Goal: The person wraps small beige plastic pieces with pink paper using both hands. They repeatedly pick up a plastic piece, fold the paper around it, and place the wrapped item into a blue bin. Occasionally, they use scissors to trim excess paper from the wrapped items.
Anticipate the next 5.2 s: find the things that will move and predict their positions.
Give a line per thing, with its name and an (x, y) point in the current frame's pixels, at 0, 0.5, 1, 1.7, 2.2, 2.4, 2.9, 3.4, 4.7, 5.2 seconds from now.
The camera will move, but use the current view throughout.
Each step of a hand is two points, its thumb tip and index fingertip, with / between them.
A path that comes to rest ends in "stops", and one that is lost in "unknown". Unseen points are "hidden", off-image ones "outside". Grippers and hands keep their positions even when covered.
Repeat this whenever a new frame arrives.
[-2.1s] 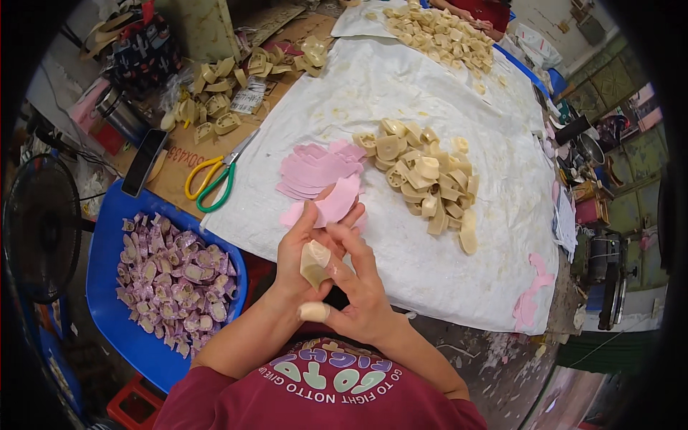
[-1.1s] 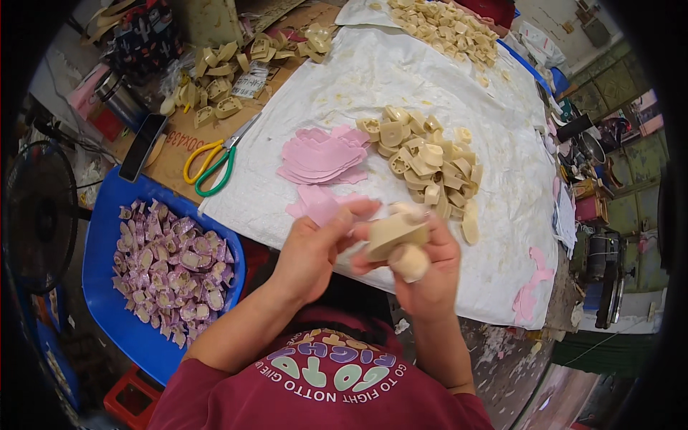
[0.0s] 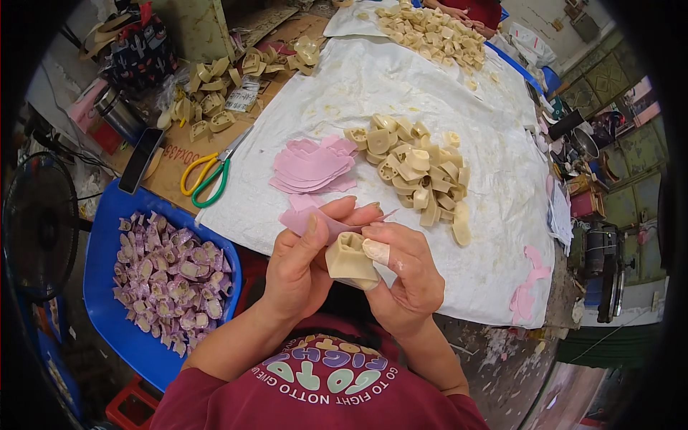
beige plastic heel piece: (351, 261) (346, 264) (358, 255) (367, 264) (373, 256) (388, 260) (384, 248) (360, 256) (383, 276) (368, 256)
pink glitter paper strip: (328, 225) (314, 229) (334, 237) (352, 256) (356, 256) (368, 261) (356, 246) (381, 247) (373, 273) (361, 262)
left hand: (313, 215)/(352, 197) (301, 223)/(347, 203) (335, 239)/(350, 232) (353, 257)/(357, 249) (371, 242)/(378, 232) (365, 253)/(381, 245) (371, 239)/(375, 235) (355, 273)/(353, 262) (370, 287)/(381, 279) (362, 267)/(370, 261)
right hand: (359, 267)/(372, 245) (357, 267)/(370, 250) (372, 269)/(384, 257) (382, 271)/(388, 260) (378, 267)/(389, 251) (385, 268)/(395, 252) (378, 261)/(386, 250) (424, 284)/(446, 217) (411, 280)/(398, 257) (384, 268)/(383, 251)

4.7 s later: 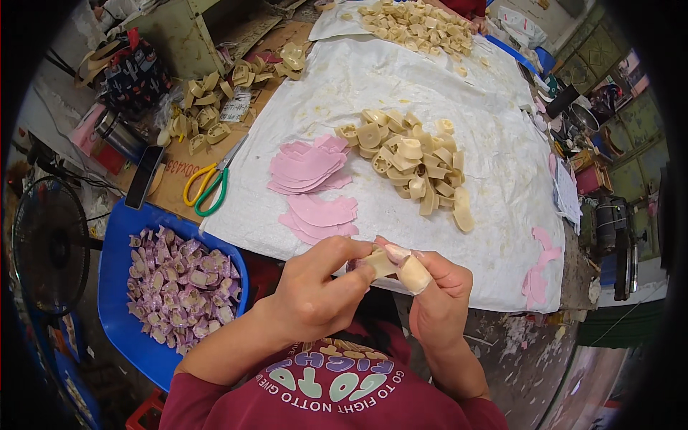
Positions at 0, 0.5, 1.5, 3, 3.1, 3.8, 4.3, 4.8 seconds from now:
beige plastic heel piece: (376, 263) (362, 246) (346, 248) (346, 235) (348, 233) (350, 231) (332, 215) (322, 215)
pink glitter paper strip: (365, 261) (356, 253) (349, 233) (334, 238) (333, 240) (353, 227) (322, 215) (312, 215)
left hand: (365, 277)/(372, 266) (358, 258)/(363, 250) (348, 241)/(340, 225) (315, 210)/(359, 198) (318, 201)/(369, 196) (335, 203)/(333, 166) (335, 197)/(326, 152) (328, 200)/(329, 162)
right hand: (405, 266)/(390, 244) (379, 257)/(377, 240) (368, 248)/(358, 229) (348, 269)/(346, 258) (352, 267)/(349, 258) (367, 229)/(349, 197) (352, 203)/(330, 183) (340, 227)/(328, 197)

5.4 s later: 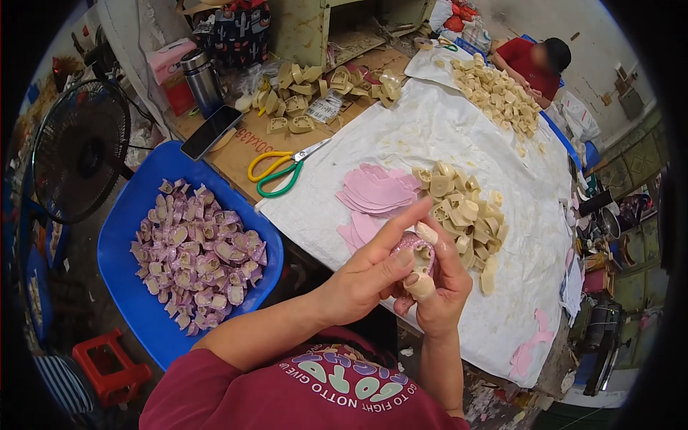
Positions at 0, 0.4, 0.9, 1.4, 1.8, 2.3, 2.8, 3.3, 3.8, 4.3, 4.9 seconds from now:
beige plastic heel piece: (418, 257) (423, 261) (416, 270) (408, 293) (424, 293) (412, 277) (436, 272) (433, 271) (425, 268) (422, 270) (401, 250)
pink glitter paper strip: (412, 248) (415, 252) (417, 278) (403, 300) (416, 301) (405, 287) (432, 283) (429, 283) (420, 282) (418, 283) (392, 264)
left hand: (411, 251)/(419, 205) (420, 261)/(427, 209) (419, 302)/(447, 220) (390, 297)/(432, 273) (402, 294)/(438, 275) (399, 286)/(422, 261) (422, 283)/(446, 247) (423, 283)/(432, 250) (420, 282)/(423, 252) (418, 283)/(422, 251) (398, 262)/(403, 228)
right hand: (408, 271)/(427, 223) (404, 280)/(428, 233) (451, 265)/(431, 237) (420, 277)/(411, 270) (447, 279)/(429, 274) (432, 267)/(420, 258) (465, 263)/(448, 249) (456, 264)/(442, 250) (445, 269)/(432, 255) (440, 271)/(430, 254) (403, 261)/(408, 231)

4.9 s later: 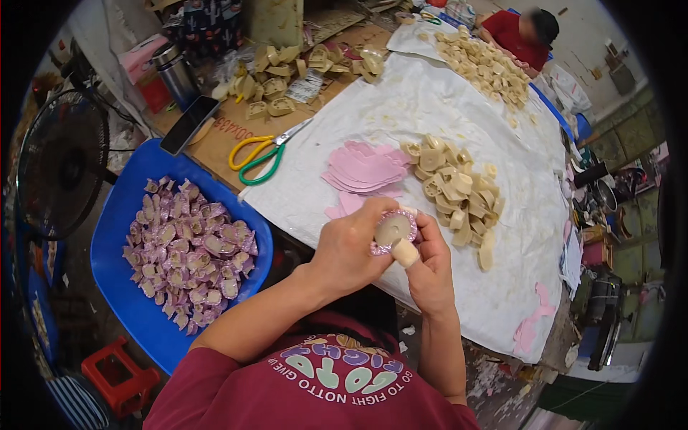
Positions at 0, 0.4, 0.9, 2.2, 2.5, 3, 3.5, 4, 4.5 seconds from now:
beige plastic heel piece: (393, 230) (364, 209) (337, 215) hidden hidden hidden hidden hidden hidden
pink glitter paper strip: (385, 245) (368, 221) (337, 210) hidden hidden hidden hidden hidden hidden
beige plastic heel piece: (486, 258) (486, 258) (486, 258) (486, 258) (486, 258) (486, 258) (486, 258) (479, 261) (471, 264)
pink glitter paper strip: hidden hidden hidden (356, 211) (362, 214) (367, 218) (410, 201) (406, 230) (395, 211)
left hand: (391, 243)/(394, 206) (381, 234)/(375, 183) (327, 226)/(357, 198) (354, 251)/(360, 237) (351, 252)/(360, 239) (350, 241)/(353, 231) (367, 236)/(375, 223) (408, 220)/(412, 223) (383, 200)/(394, 199)
right hand: (396, 242)/(400, 209) (414, 247)/(409, 217) (420, 245)/(414, 227) (375, 227)/(377, 221) (383, 227)/(384, 219) (391, 218)/(387, 220) (425, 219)/(423, 214) (466, 252)/(476, 244) (466, 270)/(479, 256)

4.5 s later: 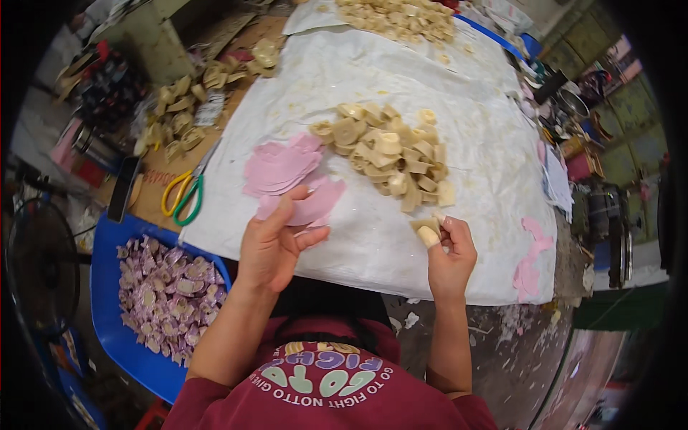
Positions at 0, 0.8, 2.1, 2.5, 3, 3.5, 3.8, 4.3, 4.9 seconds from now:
beige plastic heel piece: (427, 228) (313, 252) (329, 240) (333, 241) (321, 253) (327, 236) (326, 239) (323, 277) (323, 228)
pink glitter paper strip: (310, 205) (292, 224) (319, 229) (315, 243) (310, 259) (312, 248) (310, 237) (340, 254) (339, 230)
left hand: (288, 200)/(308, 192) (276, 217)/(312, 200) (303, 243)/(317, 232) (323, 251)/(325, 243) (317, 244)/(333, 216) (308, 229)/(310, 226) (313, 248)/(313, 237) (315, 289)/(311, 284) (319, 242)/(320, 233)
right hand: (424, 236)/(435, 216) (330, 257)/(328, 235) (346, 252)/(350, 241) (345, 253)/(349, 243) (331, 262)/(338, 248) (325, 248)/(332, 238) (329, 255)/(336, 230) (363, 257)/(345, 235) (340, 248)/(332, 219)

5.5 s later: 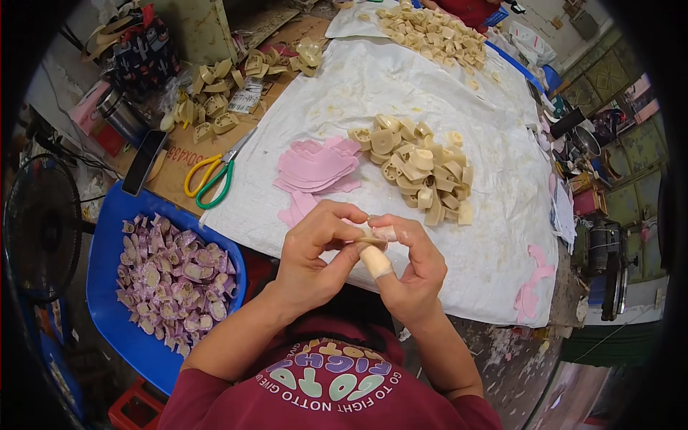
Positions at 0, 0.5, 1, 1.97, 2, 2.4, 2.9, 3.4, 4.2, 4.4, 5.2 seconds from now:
beige plastic heel piece: (369, 238) (364, 240) (360, 233) (349, 233) (346, 233) (352, 232) (365, 230) (354, 257) (368, 237) (361, 232) (383, 227)
pink glitter paper strip: (360, 241) (376, 239) (346, 233) (357, 230) (358, 230) (363, 229) (364, 230) (341, 264) (367, 251) (363, 245) (380, 223)
left hand: (359, 248)/(364, 237) (368, 231)/(362, 221) (357, 238)/(356, 228) (345, 205)/(340, 173) (343, 202)/(334, 170) (352, 214)/(352, 173) (370, 253)/(350, 172) (331, 267)/(359, 225) (374, 252)/(354, 226) (375, 246)/(348, 225) (371, 241)/(359, 200)
right hand: (369, 254)/(384, 232) (389, 237)/(378, 225) (374, 242)/(372, 230) (352, 227)/(348, 195) (350, 226)/(347, 194) (349, 252)/(352, 205) (375, 248)/(368, 205) (370, 249)/(360, 238) (391, 226)/(377, 208) (387, 230)/(372, 212) (399, 230)/(376, 227)

